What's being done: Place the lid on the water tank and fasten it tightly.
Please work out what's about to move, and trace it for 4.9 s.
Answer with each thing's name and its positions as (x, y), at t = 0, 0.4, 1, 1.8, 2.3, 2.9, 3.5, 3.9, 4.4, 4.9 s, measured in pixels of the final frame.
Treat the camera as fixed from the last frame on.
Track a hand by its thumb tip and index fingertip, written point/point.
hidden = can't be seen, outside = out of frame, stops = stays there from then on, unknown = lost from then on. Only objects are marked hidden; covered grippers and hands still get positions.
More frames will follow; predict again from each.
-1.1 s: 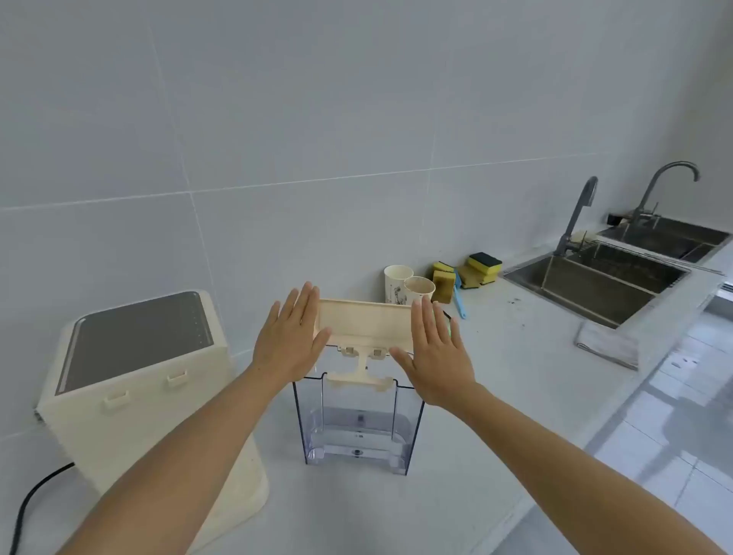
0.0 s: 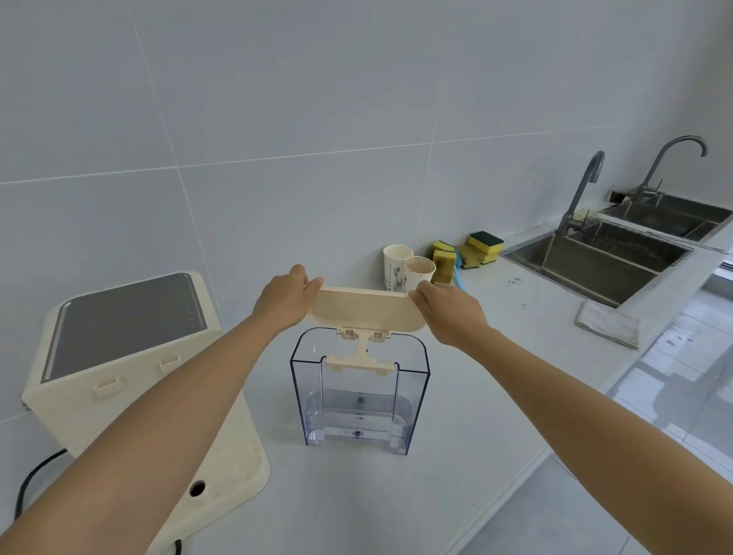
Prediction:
cream plastic tank lid: (366, 310) (359, 334) (364, 348) (358, 345) (356, 358) (351, 353) (334, 364) (331, 372) stops
clear plastic water tank: (361, 395) (361, 395) (361, 395) (365, 405) (359, 439) (344, 432) (352, 422) (341, 436) stops
left hand: (317, 275)/(304, 290) (303, 318)/(297, 329) (292, 346)/(289, 355) (337, 345)/(288, 367) (342, 327)/(344, 336) (410, 431)/(390, 395) (334, 445)/(326, 392) (308, 411)/(306, 357) (310, 434)/(253, 372) (322, 450)/(290, 403)
right hand: (416, 299)/(420, 294) (409, 332)/(411, 332) (417, 363)/(412, 354) (388, 343)/(398, 348) (362, 385)/(391, 401) (331, 325)/(334, 310) (336, 327)/(347, 327) (354, 346)/(368, 339) (377, 396)/(401, 329) (367, 454)/(379, 409)

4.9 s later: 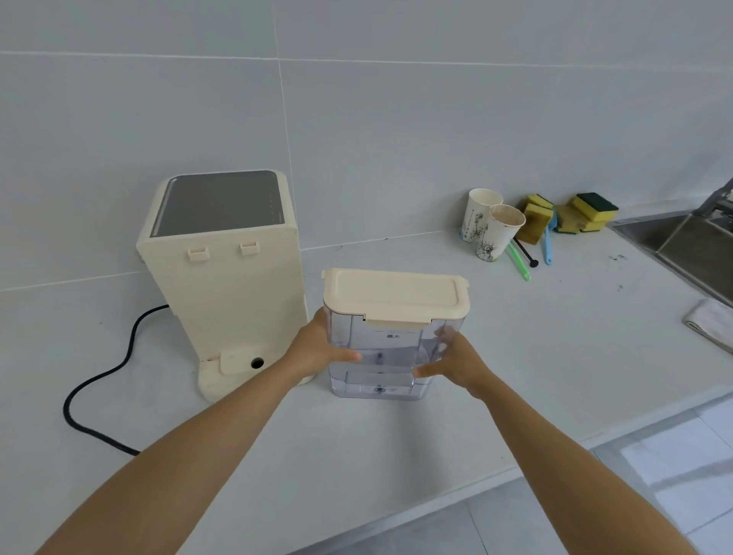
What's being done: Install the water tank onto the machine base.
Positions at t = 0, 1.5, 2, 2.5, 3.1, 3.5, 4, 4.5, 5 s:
cream plastic tank lid: (395, 295) (231, 266) (230, 262) (230, 255) (233, 256) (232, 255) (227, 255) stops
clear plastic water tank: (385, 357) (244, 333) stops
left hand: (368, 360)/(346, 314) (203, 346)/(184, 320) (205, 337)/(184, 296) (205, 329)/(188, 284) (206, 333)/(196, 289) (209, 336)/(203, 302) (201, 312)/(181, 286) (155, 238)/(148, 248) (160, 244)/(148, 250)
right hand: (409, 379)/(428, 344) (273, 346)/(289, 307) (273, 344)/(288, 304) (275, 338)/(292, 305) (278, 341)/(290, 312) (274, 338)/(293, 305) (267, 317)/(288, 280) (285, 221)/(286, 240) (282, 229)/(287, 240)

